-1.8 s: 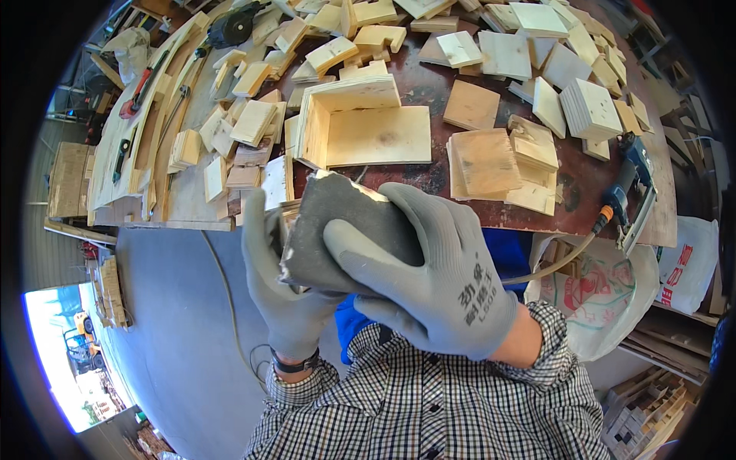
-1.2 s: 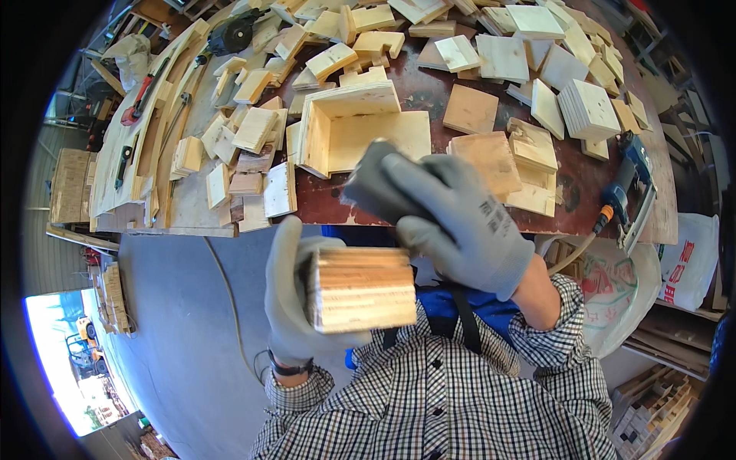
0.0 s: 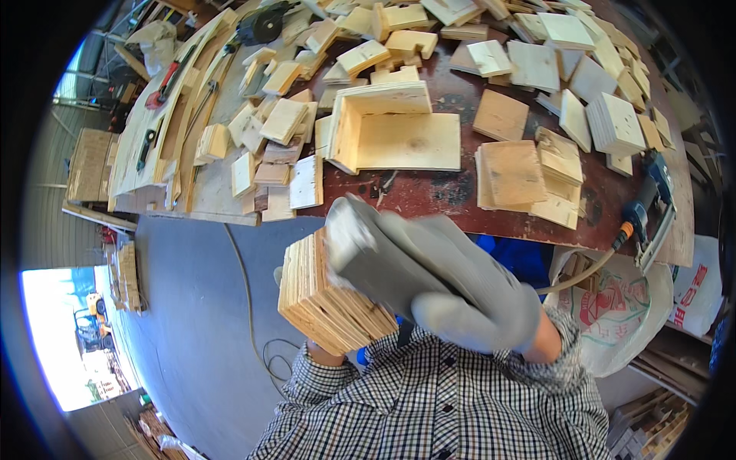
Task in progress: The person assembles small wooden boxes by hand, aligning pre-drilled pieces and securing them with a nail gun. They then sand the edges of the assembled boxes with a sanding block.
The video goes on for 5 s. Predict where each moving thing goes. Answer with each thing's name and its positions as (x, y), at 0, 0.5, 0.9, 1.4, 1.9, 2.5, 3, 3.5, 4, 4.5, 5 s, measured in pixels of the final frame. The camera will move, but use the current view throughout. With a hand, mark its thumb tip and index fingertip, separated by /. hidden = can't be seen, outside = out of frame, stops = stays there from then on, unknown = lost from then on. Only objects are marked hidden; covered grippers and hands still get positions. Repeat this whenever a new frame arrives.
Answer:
layered plywood block: (328, 293) (315, 260) (323, 259) (347, 227) (348, 221) (356, 239) (361, 261) (342, 241) (354, 232) (351, 231) (400, 301)
dark gray sanding block: (379, 259) (391, 275) (373, 224) (399, 260) (398, 290) (392, 188) (373, 211) (392, 230) (402, 266) (396, 325) (441, 202)
left hand: (278, 277)/(328, 232) (314, 250)/(335, 206) (374, 250)/(346, 208) (321, 237)/(357, 206) (293, 226)/(334, 197) (302, 228)/(319, 200) (303, 241)/(347, 212) (297, 231)/(339, 200) (299, 233)/(346, 204) (289, 231)/(332, 204) (378, 337)/(360, 210)
right hand: (431, 314)/(399, 225) (414, 318)/(404, 244) (387, 261)/(397, 194) (419, 313)/(403, 245) (414, 330)/(393, 270) (410, 258)/(389, 183) (392, 262)/(387, 182) (409, 292)/(410, 213) (418, 324)/(400, 270) (415, 358)/(397, 310) (478, 266)/(447, 178)

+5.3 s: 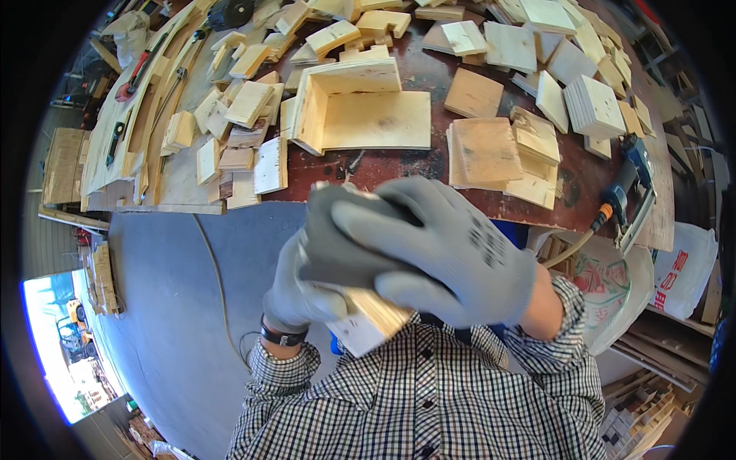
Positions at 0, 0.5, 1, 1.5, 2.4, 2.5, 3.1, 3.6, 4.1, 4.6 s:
layered plywood block: (365, 313) (355, 214) (345, 215) (324, 213) (324, 184) (323, 186) (327, 187) (328, 186) (362, 214) (334, 228)
dark gray sanding block: (357, 239) (455, 178) (372, 163) (357, 183) (385, 203) (382, 197) (382, 126) (384, 140) (429, 141) (396, 197)
left hand: (351, 313)/(345, 207) (290, 203)/(337, 183) (318, 214)/(358, 187) (284, 204)/(327, 176) (275, 192)/(309, 158) (279, 197)/(312, 164) (302, 216)/(310, 186) (281, 201)/(322, 163) (319, 236)/(332, 186) (307, 240)/(318, 201)
right hand: (386, 293)/(350, 217) (457, 240)/(458, 156) (381, 238)/(383, 176) (364, 251)/(361, 178) (373, 246)/(410, 164) (375, 228)/(408, 149) (375, 183)/(414, 109) (385, 195)/(405, 113) (434, 158)/(435, 104) (415, 253)/(416, 163)

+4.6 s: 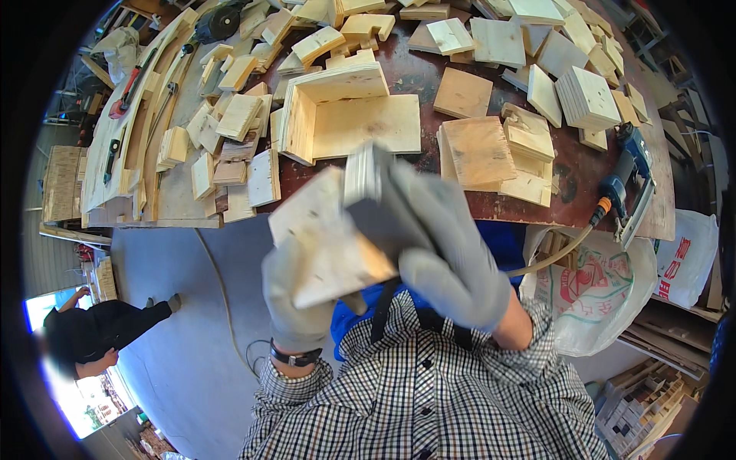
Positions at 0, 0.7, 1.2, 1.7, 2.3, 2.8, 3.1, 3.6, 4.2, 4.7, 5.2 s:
layered plywood block: (328, 239) (328, 186) (356, 190) (359, 168) (334, 176) (320, 176) (321, 174) (334, 199) (346, 194) (350, 206) (338, 209)
dark gray sanding block: (385, 207) (377, 195) (381, 128) (357, 232) (402, 146) (393, 176) (395, 199) (400, 167) (410, 131) (387, 143) (390, 155)
left hand: (301, 253)/(312, 212) (306, 200)/(361, 171) (305, 185)/(357, 168) (306, 207)/(350, 181) (300, 201)/(341, 161) (288, 212)/(328, 163) (287, 219)/(321, 168) (301, 221)/(340, 175) (300, 223)/(340, 175) (297, 211)/(354, 179) (310, 215)/(363, 184)
right hand: (407, 263)/(404, 171) (388, 239)/(378, 185) (384, 204)/(382, 139) (375, 247)/(372, 187) (387, 204)/(421, 127) (378, 221)/(414, 145) (376, 236)/(413, 161) (388, 206)/(427, 130) (394, 185)/(430, 117) (397, 210)/(398, 133) (412, 217)/(418, 120)

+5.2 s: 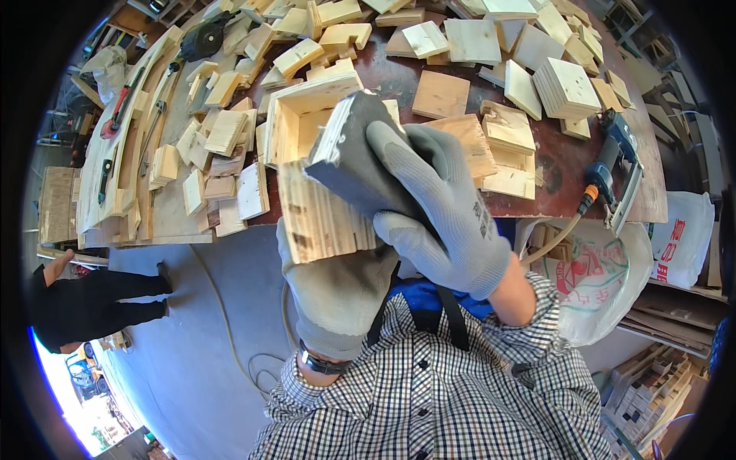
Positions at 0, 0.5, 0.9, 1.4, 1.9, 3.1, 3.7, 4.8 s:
layered plywood block: (322, 216) (311, 202) (305, 220) (313, 186) (331, 212) (337, 224) (326, 205) (286, 204)
dark gray sanding block: (362, 159) (368, 239) (368, 184) (354, 259) (412, 165) (395, 96) (365, 117) (399, 228)
left hand: (295, 224)/(345, 190) (309, 244)/(341, 212) (318, 232)/(374, 206) (332, 239)/(339, 194) (288, 250)/(338, 194) (267, 236)/(322, 198) (277, 214)/(316, 190) (247, 221)/(266, 191)
right hand: (389, 217)/(386, 123) (401, 300)/(383, 230) (399, 244)/(381, 150) (399, 297)/(364, 215) (442, 192)/(423, 121) (417, 173)/(407, 84) (390, 169)/(378, 92) (416, 273)/(408, 230)

